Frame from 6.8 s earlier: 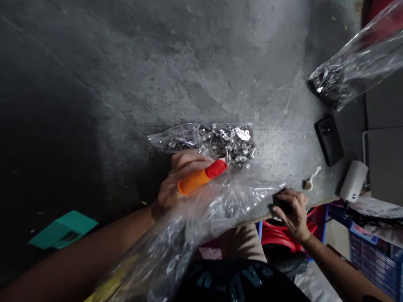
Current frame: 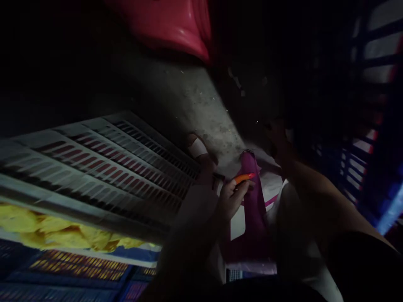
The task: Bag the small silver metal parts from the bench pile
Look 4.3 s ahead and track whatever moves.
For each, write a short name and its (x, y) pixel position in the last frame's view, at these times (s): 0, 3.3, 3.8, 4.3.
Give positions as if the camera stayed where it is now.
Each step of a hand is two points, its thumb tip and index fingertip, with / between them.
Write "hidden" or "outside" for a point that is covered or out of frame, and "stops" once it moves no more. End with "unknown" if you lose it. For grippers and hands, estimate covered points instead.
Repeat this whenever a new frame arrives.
orange tool with red tip: (243, 179) hidden hidden (230, 138)
red plastic stool: (170, 23) outside hidden hidden
right hand: (263, 126)/(262, 124) (175, 55)/(177, 27) (224, 85)/(223, 86) (257, 55)/(257, 51)

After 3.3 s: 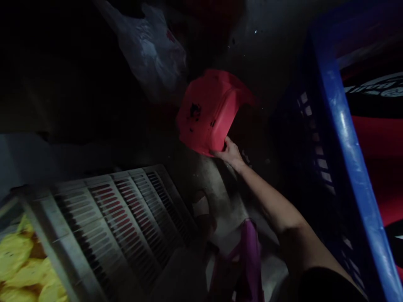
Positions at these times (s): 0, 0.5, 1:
red plastic stool: (211, 111) (231, 27) hidden
right hand: (210, 150)/(215, 136) (236, 165)/(236, 165) (262, 146)/(263, 143)

